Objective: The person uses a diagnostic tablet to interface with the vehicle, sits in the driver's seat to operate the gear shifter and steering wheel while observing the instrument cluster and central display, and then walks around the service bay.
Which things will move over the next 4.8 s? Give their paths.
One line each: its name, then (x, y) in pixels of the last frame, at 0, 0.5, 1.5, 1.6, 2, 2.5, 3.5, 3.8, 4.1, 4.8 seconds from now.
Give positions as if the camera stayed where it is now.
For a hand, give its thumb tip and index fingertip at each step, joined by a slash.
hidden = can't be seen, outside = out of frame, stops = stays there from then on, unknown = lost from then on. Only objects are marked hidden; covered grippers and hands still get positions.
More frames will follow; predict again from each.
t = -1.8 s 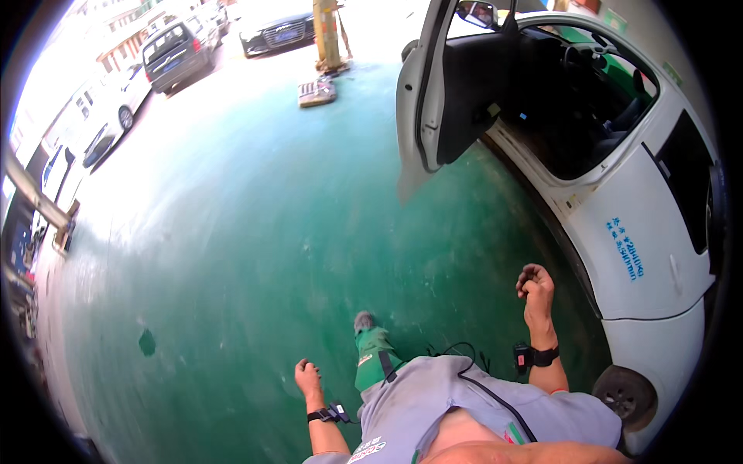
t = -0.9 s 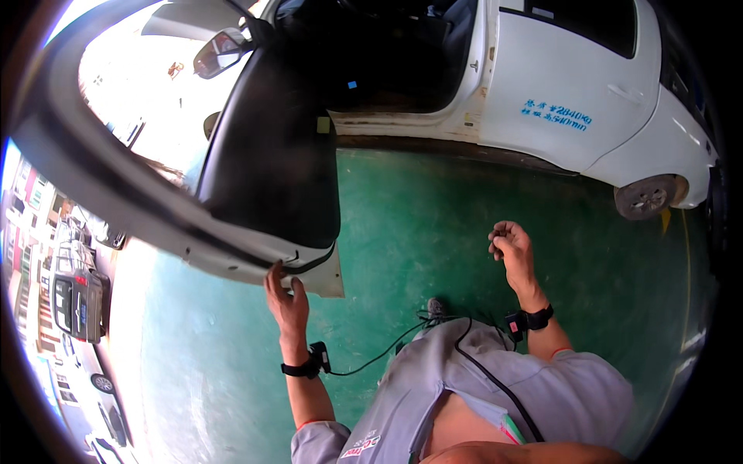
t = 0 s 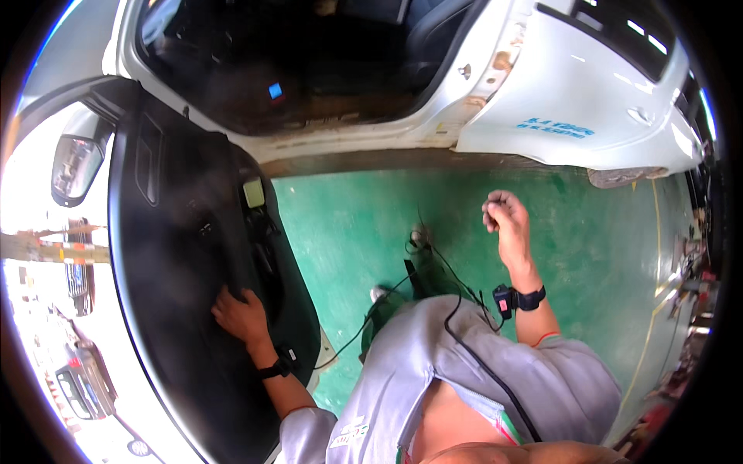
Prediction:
white car door with black inner panel: (197, 261) (207, 112) (173, 123) (175, 126) (178, 140) (176, 131) (180, 115) (191, 74) (199, 36) (199, 36)
red diagnostic interface with cable: (275, 92) (275, 92) (236, 54) (237, 58) (224, 64) (229, 61) (238, 52) (250, 19) outside outside
left hand: (243, 293)/(226, 290) (238, 111)/(223, 122) (202, 114)/(190, 124) (200, 117)/(189, 123) (204, 126)/(195, 134) (207, 122)/(198, 131) (214, 112)/(205, 121) (235, 73)/(225, 84) outside/(280, 4) outside
right hand: (492, 205)/(490, 197) outside (232, 62)/(239, 61) (235, 67)/(240, 62) (205, 77)/(203, 76) (207, 74)/(207, 75) (238, 55)/(245, 51) (250, 19)/(253, 22) outside outside

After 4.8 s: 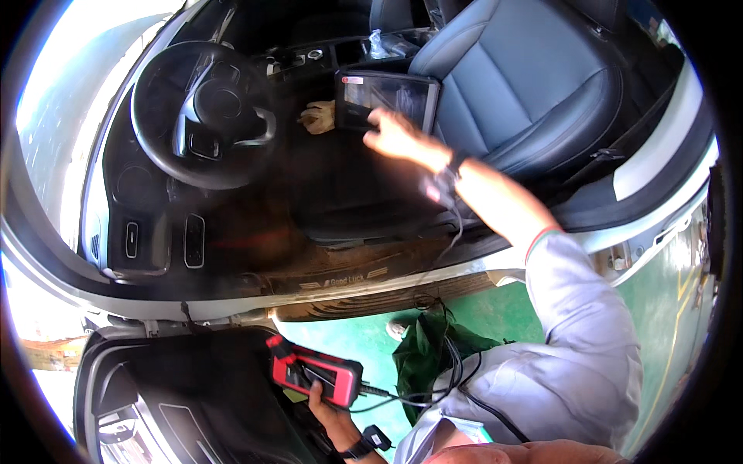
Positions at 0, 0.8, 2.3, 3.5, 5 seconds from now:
red diagnostic interface with cable: (316, 375) (258, 431) hidden hidden (90, 392)
black diagnostic tablet: (387, 103) (313, 160) hidden (70, 403) (93, 391)
left hand: (317, 384)/(317, 368) (258, 440)/(258, 427) unknown
right hand: (371, 137)/(374, 119) (341, 176)/(342, 161) unknown

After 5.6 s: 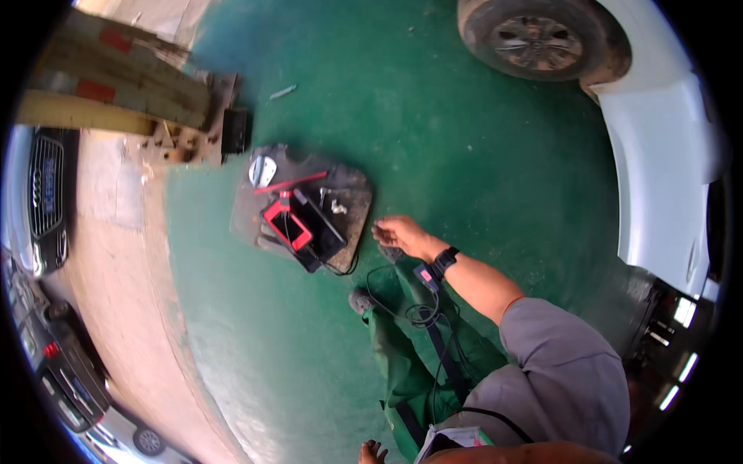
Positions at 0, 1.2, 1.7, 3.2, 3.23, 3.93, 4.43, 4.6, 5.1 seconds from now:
white car door with black inner panel: (662, 180) (662, 180) (662, 180) (662, 180) (662, 180) (662, 197) (654, 188) (649, 189) (658, 185)
left hand: (368, 444)/(370, 439) (496, 387)/(489, 380) (585, 261)/(576, 274) (669, 285)/(669, 281) (669, 282)/(670, 278) (682, 242)/(682, 239) (685, 204)/(687, 202) (680, 195)/(681, 194) (681, 192)/(682, 197)
right hand: (379, 223)/(375, 225) (629, 381)/(628, 381) (632, 381)/(632, 379) (668, 331)/(668, 329) (669, 327)/(669, 325) (689, 265)/(687, 266) (698, 215)/(697, 216) (700, 198)/(699, 200) unknown

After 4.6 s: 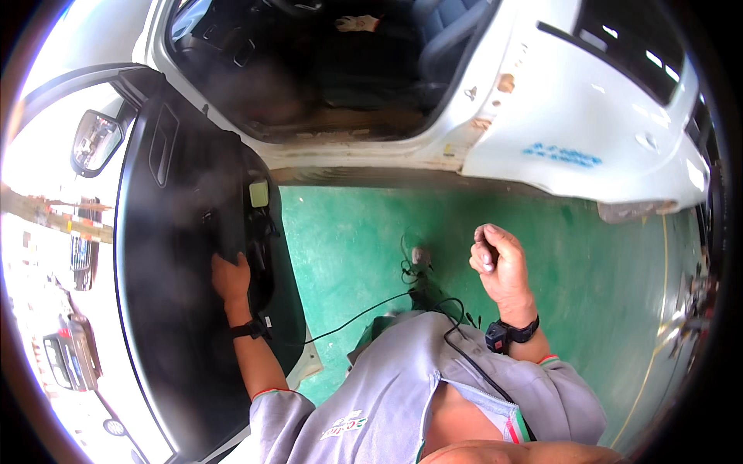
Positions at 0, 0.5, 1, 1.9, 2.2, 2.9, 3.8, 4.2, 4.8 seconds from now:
white car door with black inner panel: (192, 261) (199, 250) (147, 269) (174, 302) (183, 275) (182, 69) outside outside (338, 7)
left hand: (239, 259)/(220, 256) (239, 251)/(222, 261) (167, 295)/(151, 309) (184, 328)/(170, 342) (205, 286)/(190, 306) (242, 60)/(232, 81) outside outside outside
right hand: (492, 227)/(481, 240) outside/(381, 3) unknown

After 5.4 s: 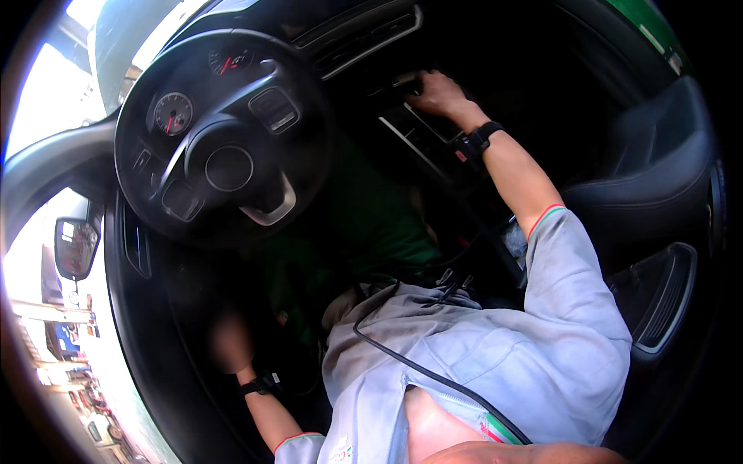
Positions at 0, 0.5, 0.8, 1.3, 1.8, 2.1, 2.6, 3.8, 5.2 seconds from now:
black gear shifter: (416, 87) (445, 91) (445, 91) (445, 91) (445, 91) (445, 91) (445, 91) (422, 82) (417, 75)
left hand: (234, 322)/(227, 318) (286, 296)/(279, 286) (296, 260)/(287, 252) (278, 259)/(271, 248) (215, 341)/(208, 330) (202, 375)/(196, 363) (197, 355)/(204, 365) (245, 296)/(238, 286) (246, 270)/(238, 276)
right hand: (411, 98)/(420, 80) (457, 68)/(454, 52) (407, 60)/(400, 47) (363, 65)/(359, 55) (303, 120)/(300, 103) (283, 149)/(279, 126) (282, 149)/(279, 128) (418, 93)/(420, 83) (406, 85)/(421, 71)

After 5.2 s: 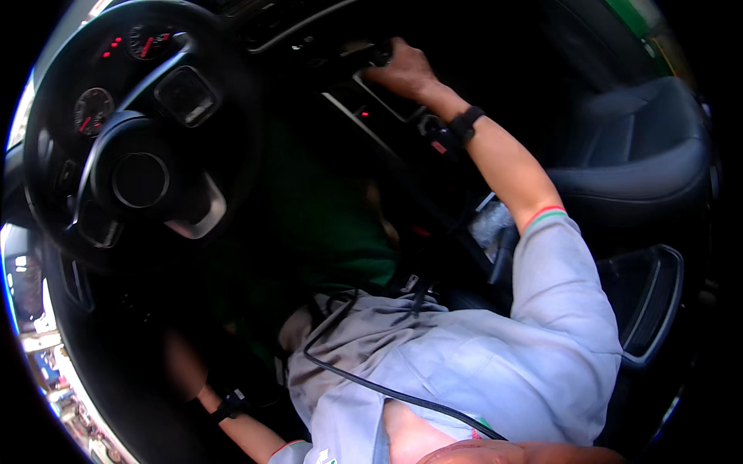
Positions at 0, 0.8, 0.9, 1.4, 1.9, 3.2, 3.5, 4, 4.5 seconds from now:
black gear shifter: (381, 53) (416, 59) (416, 59) (416, 59) (411, 46) (379, 52) hidden hidden hidden
left hand: (180, 335)/(175, 335) (196, 328)/(197, 333) (195, 326)/(195, 330) (193, 312)/(195, 318) (187, 299)/(189, 305) (157, 321)/(162, 323) (153, 345)/(159, 347) (134, 356)/(136, 352) (96, 304)/(104, 283)
right hand: (369, 73)/(393, 51) (449, 28)/(444, 38) (449, 27)/(442, 41) (448, 19)/(436, 34) (409, 51)/(419, 28) (376, 107)/(357, 88) (376, 112)/(355, 92) (425, 36)/(416, 28) unknown

